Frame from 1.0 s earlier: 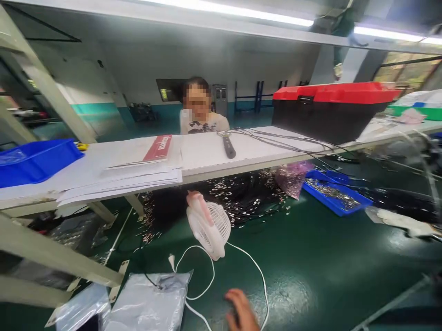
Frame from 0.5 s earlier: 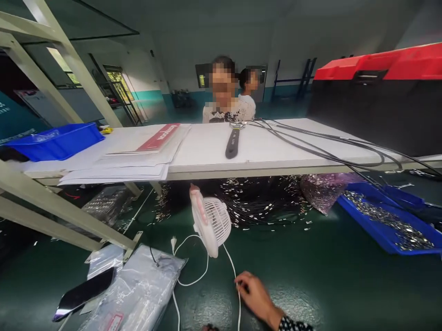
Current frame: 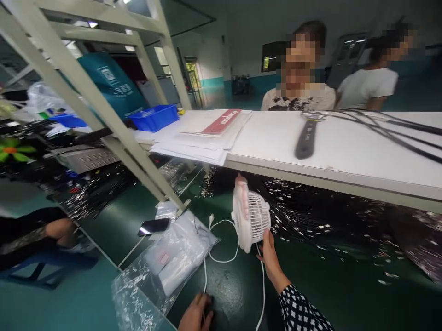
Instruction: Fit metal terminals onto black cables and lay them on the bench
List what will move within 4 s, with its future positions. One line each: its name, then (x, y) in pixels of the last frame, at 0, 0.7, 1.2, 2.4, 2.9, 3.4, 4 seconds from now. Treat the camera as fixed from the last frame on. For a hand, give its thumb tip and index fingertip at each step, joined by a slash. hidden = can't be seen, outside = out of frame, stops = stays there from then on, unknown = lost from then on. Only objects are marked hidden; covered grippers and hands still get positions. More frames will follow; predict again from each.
small white fan with power cord: (251, 216) (239, 201) (238, 197) hidden (229, 198) (232, 196) (223, 196)
clear plastic bag of packets: (169, 262) (140, 248) (140, 240) stops
left hand: (208, 314)/(212, 303) (164, 262)/(166, 250) (207, 218)/(205, 216) unknown
right hand: (267, 230)/(267, 228) (243, 211)/(247, 210) (246, 241)/(247, 244) unknown

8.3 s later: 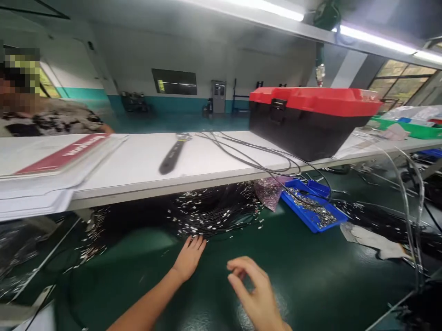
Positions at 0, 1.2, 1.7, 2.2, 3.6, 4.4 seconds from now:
black cable with metal terminals: hidden (232, 309) outside outside outside outside
left hand: (195, 255)/(205, 245) (172, 305)/(173, 312) (152, 319)/(147, 330) (175, 308)/(170, 312) outside (187, 327)/outside

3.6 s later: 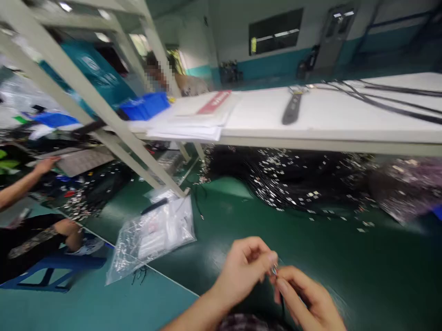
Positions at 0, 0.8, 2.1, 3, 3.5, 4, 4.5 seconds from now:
black cable with metal terminals: (282, 299) (294, 290) (301, 271) (325, 283) (325, 284) (323, 289) (318, 281)
left hand: (284, 257)/(276, 267) (294, 255)/(286, 276) (283, 213)/(288, 216) (325, 288)/(319, 300) (310, 294)/(335, 274) (306, 299)/(326, 280) (309, 290)/(314, 279)

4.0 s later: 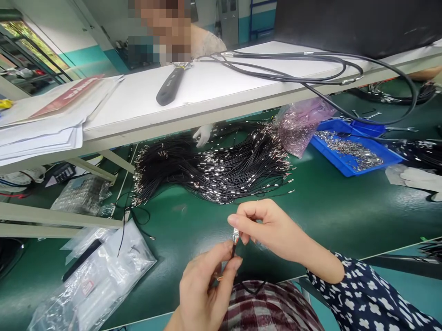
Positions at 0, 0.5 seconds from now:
left hand: (232, 264)/(231, 244) (233, 255)/(229, 246)
right hand: (229, 218)/(245, 241) (232, 238)/(236, 244)

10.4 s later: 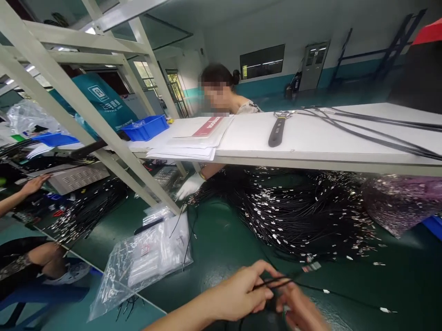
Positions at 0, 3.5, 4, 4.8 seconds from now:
black cable with metal terminals: (276, 281) hidden hidden outside

